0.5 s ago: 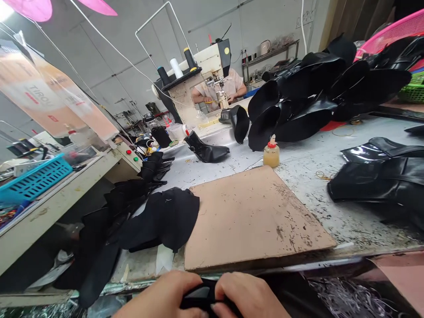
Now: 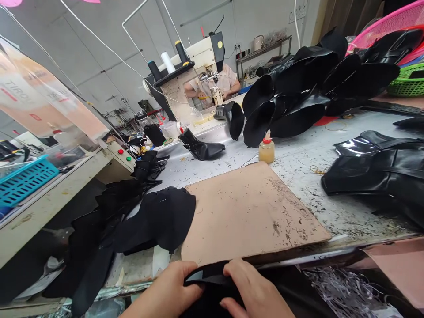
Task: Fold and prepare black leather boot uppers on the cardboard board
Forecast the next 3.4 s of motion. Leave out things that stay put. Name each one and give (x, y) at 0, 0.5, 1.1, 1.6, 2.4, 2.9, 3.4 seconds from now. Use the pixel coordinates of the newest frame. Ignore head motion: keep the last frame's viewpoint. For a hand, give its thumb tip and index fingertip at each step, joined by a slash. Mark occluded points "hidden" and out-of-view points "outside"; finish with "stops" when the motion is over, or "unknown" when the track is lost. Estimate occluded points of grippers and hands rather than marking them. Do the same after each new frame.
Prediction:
black leather boot upper with strap: (209, 292) (199, 293) (197, 299) (203, 298) (205, 299) (217, 303) (241, 243)
left hand: (200, 287)/(201, 294) (180, 297)/(197, 296) (188, 294)/(200, 296) (195, 286)/(207, 286) (196, 290)/(209, 291) (200, 312)/(215, 314) (210, 248)/(205, 265)
right hand: (232, 293)/(221, 280) (214, 301)/(204, 305) (208, 275)/(203, 279) (219, 278)/(211, 263) (219, 274)/(215, 279) (228, 294)/(213, 279) (231, 191)/(218, 201)

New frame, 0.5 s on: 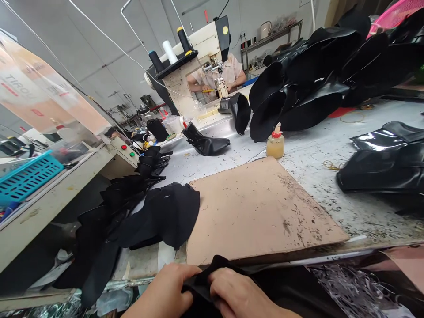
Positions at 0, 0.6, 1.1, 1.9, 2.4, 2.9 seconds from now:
black leather boot upper with strap: (205, 290) (204, 296) (210, 295) (212, 296) (225, 303) (256, 246)
left hand: (187, 294)/(204, 293) (195, 292)/(207, 293) (202, 283)/(214, 283) (203, 287)/(216, 288) (208, 311)/(223, 314) (220, 248)/(214, 266)
right hand: (221, 299)/(211, 302) (215, 272)/(209, 275) (226, 275)/(217, 259) (226, 271)/(222, 276) (236, 292)/(221, 277) (247, 188)/(229, 198)

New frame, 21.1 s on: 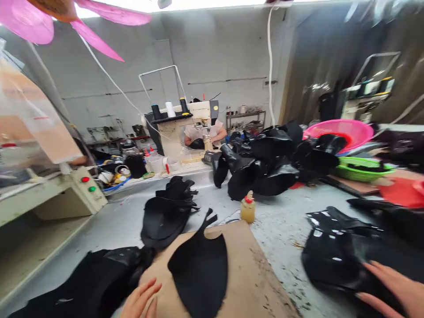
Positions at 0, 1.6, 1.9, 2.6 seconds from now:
glossy black leather boot upper: (344, 261) (344, 261) (344, 261) outside

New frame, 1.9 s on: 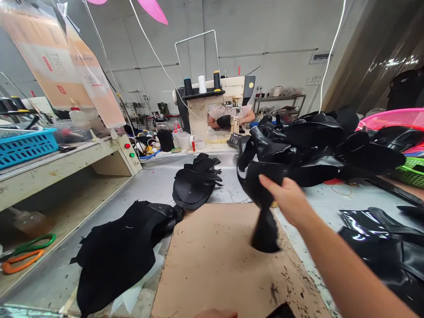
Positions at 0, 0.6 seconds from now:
glossy black leather boot upper: (282, 312) (258, 299)

